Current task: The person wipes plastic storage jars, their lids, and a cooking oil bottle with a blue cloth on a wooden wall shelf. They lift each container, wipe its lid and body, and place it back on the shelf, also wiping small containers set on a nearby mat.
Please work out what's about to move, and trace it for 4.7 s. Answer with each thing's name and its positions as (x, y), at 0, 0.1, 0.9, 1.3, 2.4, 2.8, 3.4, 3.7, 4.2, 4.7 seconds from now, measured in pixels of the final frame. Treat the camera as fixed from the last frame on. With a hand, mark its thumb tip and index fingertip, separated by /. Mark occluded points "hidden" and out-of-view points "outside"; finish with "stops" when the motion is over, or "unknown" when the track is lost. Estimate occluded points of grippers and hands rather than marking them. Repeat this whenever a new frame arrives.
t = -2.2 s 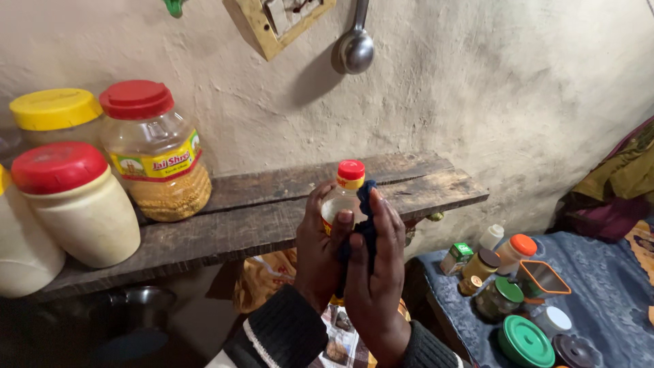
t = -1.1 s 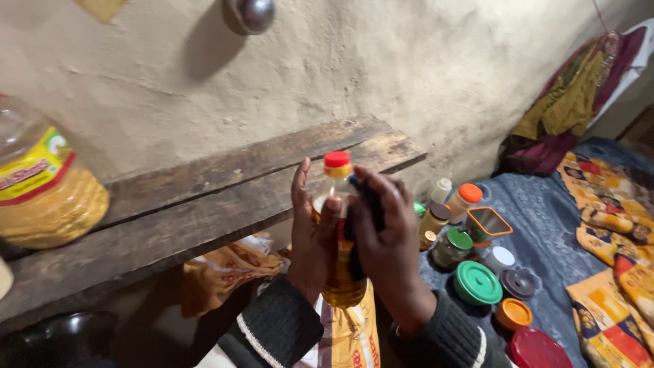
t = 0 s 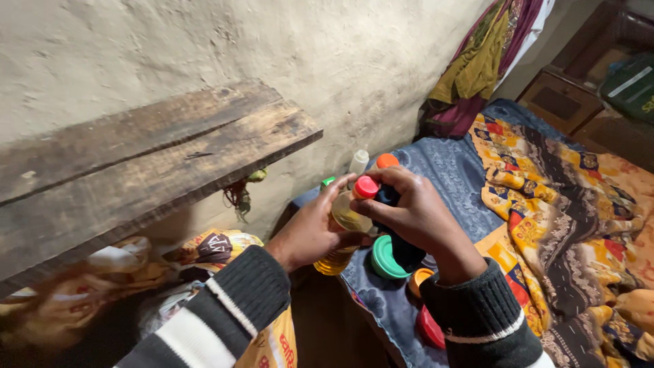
small cooking oil bottle with red cap: (345, 223) (362, 224) (444, 251) (484, 264) (467, 273) (458, 276) (465, 273) (468, 271) (468, 271) hidden
dark blue cloth: (399, 230) (412, 234) (485, 270) (520, 282) (482, 294) (473, 298) (457, 275) (428, 236) (391, 202) (342, 179)
left hand: (369, 242)/(357, 175) (383, 244)/(370, 184) (447, 272)/(449, 229) (480, 283)/(488, 244) (457, 277)/(472, 267) (449, 274)/(455, 260) (451, 274)/(452, 256) (442, 257)/(453, 255) (390, 178)/(403, 178) (326, 153)/(347, 164)
right hand: (357, 206)/(362, 181) (372, 210)/(377, 187) (454, 245)/(462, 230) (494, 258)/(503, 245) (470, 268)/(478, 260) (461, 275)/(470, 267) (460, 243)/(461, 243) (438, 221)/(429, 221) (401, 190)/(392, 182) (339, 184)/(349, 146)

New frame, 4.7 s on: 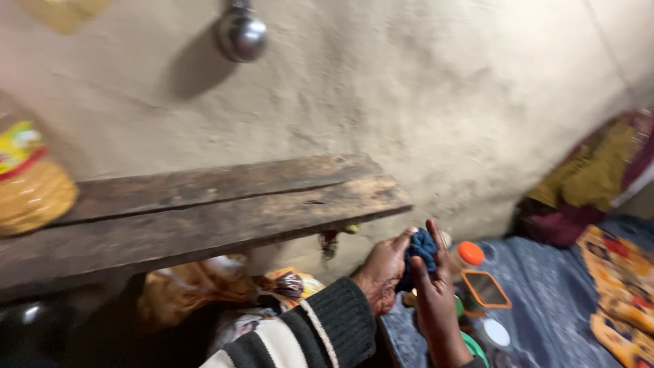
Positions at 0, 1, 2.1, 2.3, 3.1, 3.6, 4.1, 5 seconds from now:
dark blue cloth: (420, 254) (340, 218) (176, 212) (175, 215) (139, 188) (79, 140) (144, 137) (339, 125)
clear lentil jar with red lid and yellow label: (26, 174) (26, 174) (26, 174) (26, 174) (14, 147) (45, 158) (112, 156) (293, 167)
left hand: (409, 226)/(427, 241) (315, 247)/(323, 227) (110, 290)/(131, 234) (74, 253)/(23, 190) (21, 112)/outside (25, 117)/outside (90, 110)/outside (310, 133)/(234, 61)
right hand: (416, 257)/(433, 225) (368, 198)/(348, 201) (178, 203)/(184, 192) (187, 197)/(184, 194) (152, 161)/(151, 150) (80, 125)/(85, 95) (142, 115)/(132, 90) (349, 105)/(355, 86)

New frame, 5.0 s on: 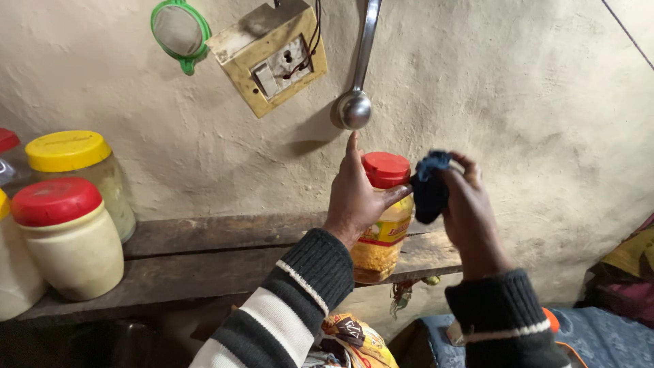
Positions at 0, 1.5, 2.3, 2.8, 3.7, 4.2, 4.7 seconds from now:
dark blue cloth: (430, 185) (394, 157) (386, 159) (379, 161) (374, 158) (391, 166) (385, 159)
left hand: (410, 191)/(351, 132) (410, 191)/(336, 138) stops
right hand: (442, 169)/(445, 152) (364, 154)/(364, 150) (367, 145)/(371, 149) (369, 160)/(364, 155) (370, 174)/(360, 149) (369, 181)/(362, 159) (362, 151)/(365, 151)

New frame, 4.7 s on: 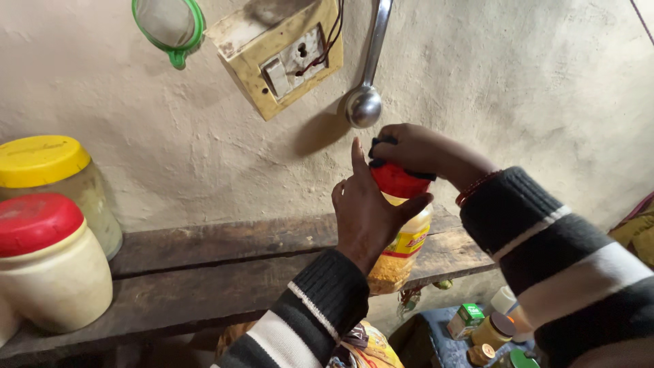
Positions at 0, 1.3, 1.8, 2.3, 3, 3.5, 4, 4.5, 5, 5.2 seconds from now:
dark blue cloth: (399, 158) (424, 179) (422, 194) (430, 196) (433, 195) (423, 187) (406, 210) (401, 191) (407, 179) (410, 186)
clear lentil jar with red lid and yellow label: (396, 229) (394, 223) (391, 223) (390, 224) (390, 224) (391, 224) (365, 220) stops
left hand: (430, 200)/(354, 141) (399, 177)/(376, 158) (386, 153)/(391, 151) (386, 154)/(392, 153) (385, 157)/(391, 153) (380, 153)/(395, 151) (356, 112)/(369, 150) (379, 125)/(382, 151) (375, 126)/(384, 150) (374, 126)/(383, 151)
right hand: (375, 151)/(375, 149) (435, 170)/(425, 160) (431, 192)/(429, 174) (443, 187)/(433, 171) (444, 184)/(435, 168) (422, 180)/(414, 154) (412, 206)/(413, 179) (410, 195)/(402, 175) (411, 168)/(405, 154) (415, 170)/(407, 159)

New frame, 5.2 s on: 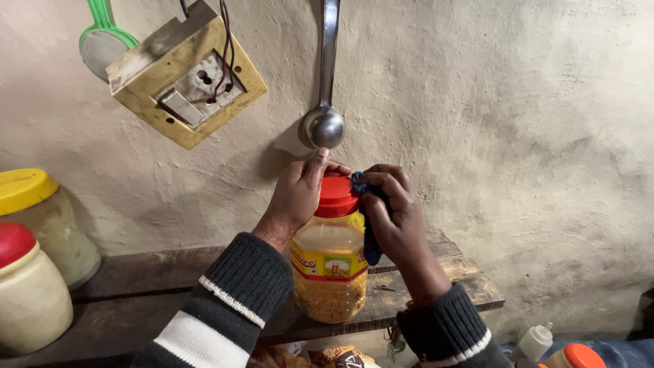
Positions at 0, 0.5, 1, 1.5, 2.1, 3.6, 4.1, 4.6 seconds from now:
dark blue cloth: (368, 213) (375, 216) (364, 236) (364, 230) (350, 240) (409, 302) (355, 335) (357, 332)
left hand: (325, 148)/(345, 173) (326, 147)/(345, 175) (328, 151)/(343, 173) (333, 160)/(342, 174) (329, 159)/(342, 175) (286, 278)/(291, 283) (318, 316)/(317, 291) (337, 333)/(340, 287)
right hand: (373, 194)/(362, 183) (356, 187)/(372, 167) (373, 213)/(371, 212) (368, 221)/(364, 215) (337, 259)/(338, 243) (435, 278)/(435, 263) (382, 304)/(360, 288) (378, 301)/(366, 272)

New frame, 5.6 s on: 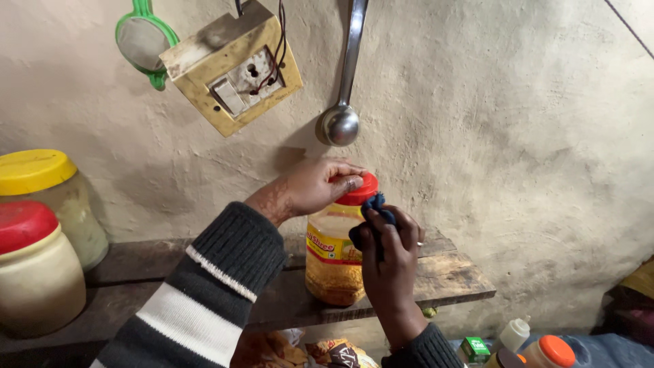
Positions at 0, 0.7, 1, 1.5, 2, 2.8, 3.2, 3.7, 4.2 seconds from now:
dark blue cloth: (371, 223) (341, 277) (350, 284) (391, 279) (402, 255) (421, 235) (415, 232) (383, 227) (375, 219)
left hand: (361, 182)/(368, 175) (338, 177)/(337, 172) (268, 190)/(269, 189) (287, 224)/(283, 223) (190, 310)/(179, 230) (279, 165)/(308, 174) (248, 138)/(311, 173) (377, 170)/(360, 159) (382, 185)/(361, 176)
right hand: (366, 230)/(370, 212) (315, 311)/(304, 299) (356, 302)/(341, 284) (393, 287)/(386, 271) (403, 255)/(399, 242) (426, 223)/(436, 193) (429, 218)/(429, 193) (385, 221)/(386, 205) (383, 217)/(378, 208)

